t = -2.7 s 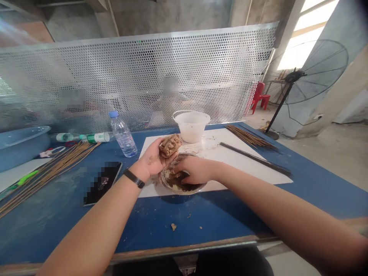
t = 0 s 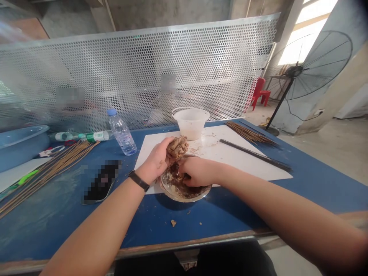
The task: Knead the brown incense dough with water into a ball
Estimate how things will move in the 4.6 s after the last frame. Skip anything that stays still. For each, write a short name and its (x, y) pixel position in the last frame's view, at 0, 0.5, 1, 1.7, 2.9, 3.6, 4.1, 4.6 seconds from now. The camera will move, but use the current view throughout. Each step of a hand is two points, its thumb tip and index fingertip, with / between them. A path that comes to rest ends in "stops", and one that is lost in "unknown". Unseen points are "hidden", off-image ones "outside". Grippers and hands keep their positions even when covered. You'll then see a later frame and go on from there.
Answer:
brown incense dough: (178, 148) (178, 148) (177, 148) (179, 152) (175, 149) (173, 148) (181, 156) (179, 148)
left hand: (174, 138)/(179, 139) (174, 139)/(179, 140) (175, 138)/(178, 143) (180, 136)/(188, 144) (173, 134)/(179, 139) (175, 136)/(179, 141) (185, 142)/(190, 146) (176, 134)/(186, 138)
right hand: (186, 183)/(186, 181) (188, 182)/(185, 179) (182, 175)/(178, 171) (184, 156)/(179, 144) (180, 196)/(176, 194) (180, 156)/(178, 158) (191, 150)/(197, 147) (182, 144)/(189, 147)

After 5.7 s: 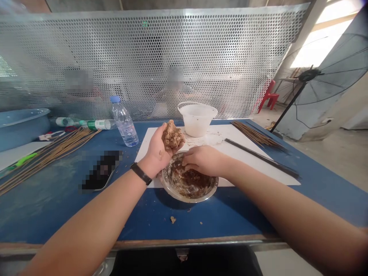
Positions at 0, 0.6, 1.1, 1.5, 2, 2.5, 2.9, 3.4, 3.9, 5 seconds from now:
brown incense dough: (173, 137) (176, 139) (178, 141) (179, 141) (180, 141) (184, 144) (183, 149) (177, 141) (177, 141) (184, 145)
left hand: (166, 123)/(174, 127) (171, 125)/(177, 130) (174, 127)/(178, 132) (178, 129)/(181, 133) (181, 129)/(183, 136) (185, 131)/(188, 135) (182, 136)/(187, 135) (173, 125)/(188, 127) (163, 123)/(180, 127) (176, 127)/(187, 129)
right hand: (188, 166)/(185, 170) (194, 168)/(194, 171) (192, 191)/(188, 179) (191, 197)/(204, 194) (208, 231)/(201, 212) (190, 166)/(191, 162) (193, 142)/(181, 139) (184, 159)/(174, 132) (188, 184)/(189, 185) (215, 233)/(190, 211)

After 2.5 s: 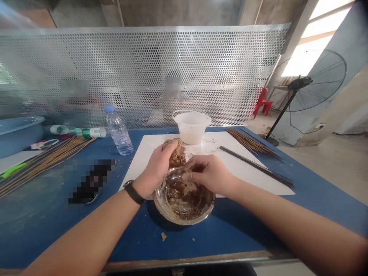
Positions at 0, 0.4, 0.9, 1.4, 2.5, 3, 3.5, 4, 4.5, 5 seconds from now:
brown incense dough: (177, 153) (175, 160) (169, 151) (171, 150) (178, 154) (181, 155) (168, 143) (168, 154) (175, 156) (170, 151)
stainless steel bowl: (184, 195) (184, 195) (184, 195) (181, 195) (184, 196) (185, 200) (176, 178) stops
left hand: (177, 141)/(181, 144) (175, 145)/(179, 145) (166, 135)/(181, 136) (156, 133)/(174, 136) (169, 136)/(181, 138) (173, 140)/(186, 143) (163, 131)/(172, 135) (164, 144)/(170, 143) (176, 143)/(184, 146) (177, 145)/(178, 150)
right hand: (182, 177)/(184, 173) (184, 152)/(173, 149) (175, 170)/(166, 143) (180, 196)/(182, 197) (206, 252)/(182, 226) (183, 211)/(181, 203) (181, 151)/(176, 153) (177, 159)/(164, 152) (179, 156)/(178, 144) (173, 160)/(175, 143)

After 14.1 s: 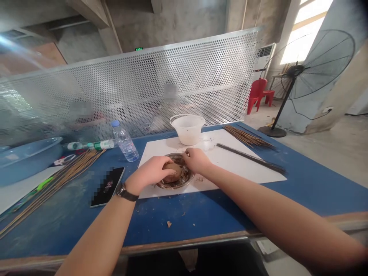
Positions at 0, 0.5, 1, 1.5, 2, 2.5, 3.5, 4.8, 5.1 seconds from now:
brown incense dough: (172, 172) (175, 169) (178, 174) (177, 174) (176, 173) (175, 173) (169, 174) (164, 177) (168, 180)
stainless steel bowl: (174, 172) (168, 173) (170, 173) (170, 171) (171, 172) (173, 173) (170, 173) (176, 184) (177, 184)
left hand: (174, 171)/(175, 166) (183, 174)/(185, 168) (180, 179)/(185, 170) (174, 174)/(182, 170) (175, 173)/(181, 172) (174, 177)/(181, 167) (166, 183)/(172, 166) (158, 190)/(160, 165) (161, 187)/(160, 165)
right hand: (183, 152)/(186, 160) (186, 159)/(185, 160) (183, 153)/(184, 159) (171, 153)/(173, 165) (165, 156)/(170, 163) (178, 155)/(181, 159) (174, 179)/(170, 173) (167, 177)/(163, 177) (174, 176)/(162, 177)

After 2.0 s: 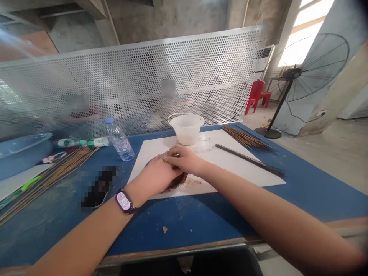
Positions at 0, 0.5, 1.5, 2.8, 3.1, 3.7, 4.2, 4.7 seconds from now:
brown incense dough: (173, 175) (172, 174) (165, 176) (161, 178) (165, 182) (160, 171) stops
stainless steel bowl: (168, 173) (170, 174) (167, 175) (173, 185) (174, 185) (168, 185) (169, 184) (167, 182)
left hand: (172, 175)/(179, 173) (171, 179)/(179, 168) (163, 185)/(169, 167) (154, 192)/(156, 166) (157, 190)/(157, 166) (157, 198)/(153, 168) (156, 199)/(152, 166) (156, 195)/(153, 167)
right hand: (162, 157)/(167, 165) (175, 156)/(179, 160) (171, 181)/(167, 174) (164, 179)/(160, 179) (171, 178)/(159, 178) (175, 192)/(172, 187) (173, 197)/(164, 196) (164, 178)/(158, 182)

